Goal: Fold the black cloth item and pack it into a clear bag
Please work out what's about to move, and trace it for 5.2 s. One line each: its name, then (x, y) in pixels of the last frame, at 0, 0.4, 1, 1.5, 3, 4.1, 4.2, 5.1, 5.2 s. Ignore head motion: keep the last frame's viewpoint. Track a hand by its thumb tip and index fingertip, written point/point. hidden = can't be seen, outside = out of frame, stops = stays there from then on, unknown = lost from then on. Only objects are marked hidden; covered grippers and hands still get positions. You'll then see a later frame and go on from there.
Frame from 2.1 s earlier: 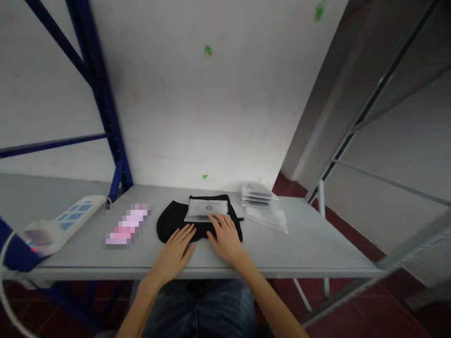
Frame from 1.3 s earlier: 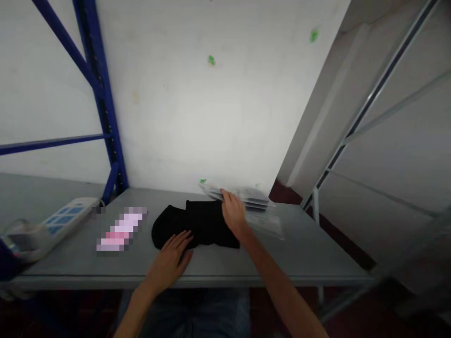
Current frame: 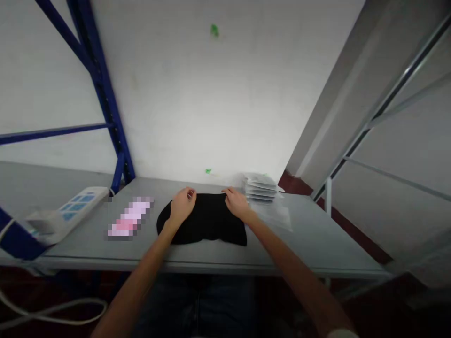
left hand: (195, 193)/(195, 193) (196, 193)/(195, 194) (182, 212)/(191, 211) (175, 204)/(177, 195) (169, 215)/(168, 216) (184, 198)/(175, 192) (194, 197)/(184, 190) (195, 236)/(195, 219) (192, 231)/(193, 220)
right hand: (227, 196)/(222, 192) (233, 197)/(229, 193) (250, 226)/(240, 221) (243, 237)/(238, 233) (248, 215)/(247, 220) (181, 237)/(192, 219) (182, 239)/(194, 221) (213, 234)/(213, 216) (212, 236)/(213, 218)

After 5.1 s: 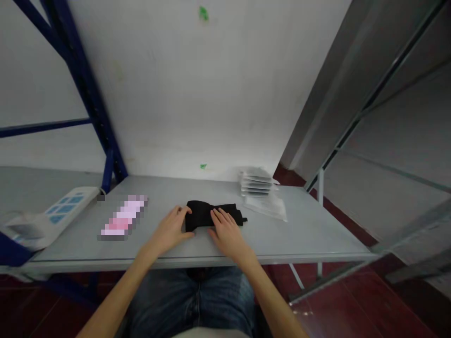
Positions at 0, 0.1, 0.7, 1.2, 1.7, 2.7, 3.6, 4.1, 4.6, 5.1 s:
black cloth item: (210, 213) (210, 212) (215, 210) (225, 213) (214, 212) (213, 217) (214, 226) stops
clear plastic bag with round logo: (266, 207) (266, 207) (266, 207) (266, 207) (266, 207) (253, 208) (205, 206) (200, 210) (199, 210) (214, 203)
left hand: (192, 231)/(191, 215) (189, 227)/(190, 216) (193, 210)/(196, 201) (222, 226)/(224, 213) (202, 222)/(205, 219) (198, 227)/(203, 220) (208, 223)/(208, 214) (205, 224)/(210, 218) (206, 223)/(209, 221) (200, 217)/(202, 216)
right hand: (210, 228)/(210, 211) (209, 231)/(209, 213) (198, 231)/(205, 213) (243, 219)/(238, 218) (223, 214)/(222, 212) (259, 218)/(254, 216) (220, 216)/(213, 208) (217, 221)/(213, 219) (218, 219)/(216, 220) (238, 205)/(236, 208)

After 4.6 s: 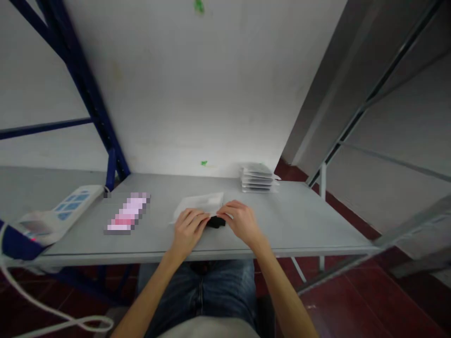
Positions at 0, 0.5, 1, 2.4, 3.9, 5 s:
clear plastic bag with round logo: (199, 206) (215, 199) (214, 199) (219, 198) (208, 193) (205, 192)
left hand: (207, 219)/(210, 217) (201, 213)/(203, 212) (198, 212)/(199, 209) (198, 211)/(199, 210) stops
right hand: (218, 214)/(216, 216) (239, 201)/(237, 204) (240, 199)/(237, 202) (245, 198)/(242, 200) (209, 208)/(207, 209) (200, 208)/(203, 192)

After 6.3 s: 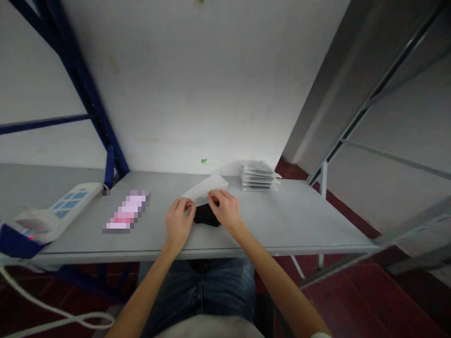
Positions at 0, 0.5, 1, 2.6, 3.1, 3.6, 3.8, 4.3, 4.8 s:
black cloth item: (206, 216) (210, 212) (213, 214) hidden (202, 200) (195, 200) (197, 200) (194, 200) (199, 201)
clear plastic bag with round logo: (204, 189) (199, 189) (194, 188) (193, 193) (188, 194) (185, 194) (189, 196) (191, 197) (197, 198)
left hand: (193, 204)/(193, 206) (189, 206)/(192, 195) (190, 206)/(192, 192) (195, 214)/(207, 199) (194, 213)/(203, 197) (188, 213)/(196, 200) (189, 210)/(194, 197) (188, 211)/(192, 205) (191, 211)/(190, 204)
right hand: (211, 197)/(209, 194) (211, 209)/(217, 199) (215, 215)/(219, 202) unknown

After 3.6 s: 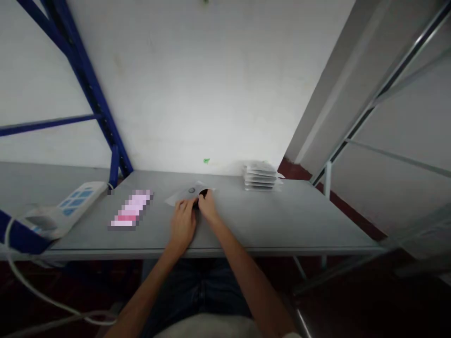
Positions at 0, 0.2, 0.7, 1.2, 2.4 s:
clear plastic bag with round logo: (188, 193) (192, 195) (194, 196) (200, 197) (201, 198)
left hand: (191, 212)/(198, 199) (192, 209)/(197, 196) (191, 210)/(195, 204) (194, 210)/(193, 203) (178, 211)/(172, 211)
right hand: (195, 195)/(193, 190) (211, 202)/(211, 200) (212, 207)/(206, 201) (223, 211)/(218, 211) (188, 216)/(188, 216)

